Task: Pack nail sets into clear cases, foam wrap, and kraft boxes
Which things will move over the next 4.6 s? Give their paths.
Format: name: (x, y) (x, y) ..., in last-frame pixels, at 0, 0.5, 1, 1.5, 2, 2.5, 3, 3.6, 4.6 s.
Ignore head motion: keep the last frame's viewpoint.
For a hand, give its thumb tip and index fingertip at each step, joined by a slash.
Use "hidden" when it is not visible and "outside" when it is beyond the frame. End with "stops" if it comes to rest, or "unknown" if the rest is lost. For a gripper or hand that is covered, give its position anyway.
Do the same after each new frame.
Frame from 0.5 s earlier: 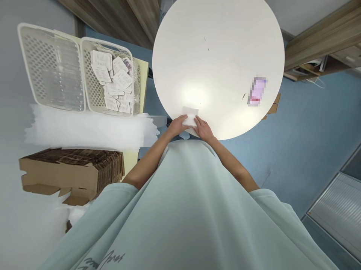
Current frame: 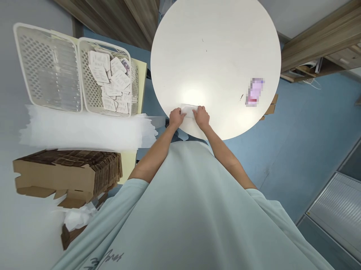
small white foam-wrapped packet: (189, 112) (189, 114) (184, 113) (172, 104) stops
flat kraft box blank: (56, 181) (56, 181) (56, 181) (56, 181) (56, 181) (56, 181) (56, 181) (53, 183) (8, 209)
left hand: (185, 114)/(183, 115) (184, 114)/(180, 111) (180, 115)/(179, 112) (167, 106)/(169, 106) (160, 129)/(162, 123) (150, 150)/(150, 141) (97, 181)/(95, 173) (85, 184)/(96, 178) (33, 223)/(27, 211)
right hand: (193, 109)/(195, 108) (193, 119)/(194, 117) (186, 117)/(190, 117) (175, 110)/(177, 109) (185, 118)/(187, 119) (177, 131)/(179, 132) (140, 159)/(145, 156) (101, 186)/(97, 180) (105, 179)/(100, 169)

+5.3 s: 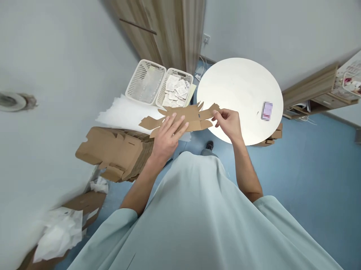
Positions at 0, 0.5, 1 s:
flat kraft box blank: (184, 119) (234, 100) (233, 114)
left hand: (176, 131)/(189, 122) (224, 122)/(234, 120) (225, 131)/(230, 130)
right hand: (211, 108)/(213, 119) (254, 114)/(251, 119) (246, 127)/(245, 130)

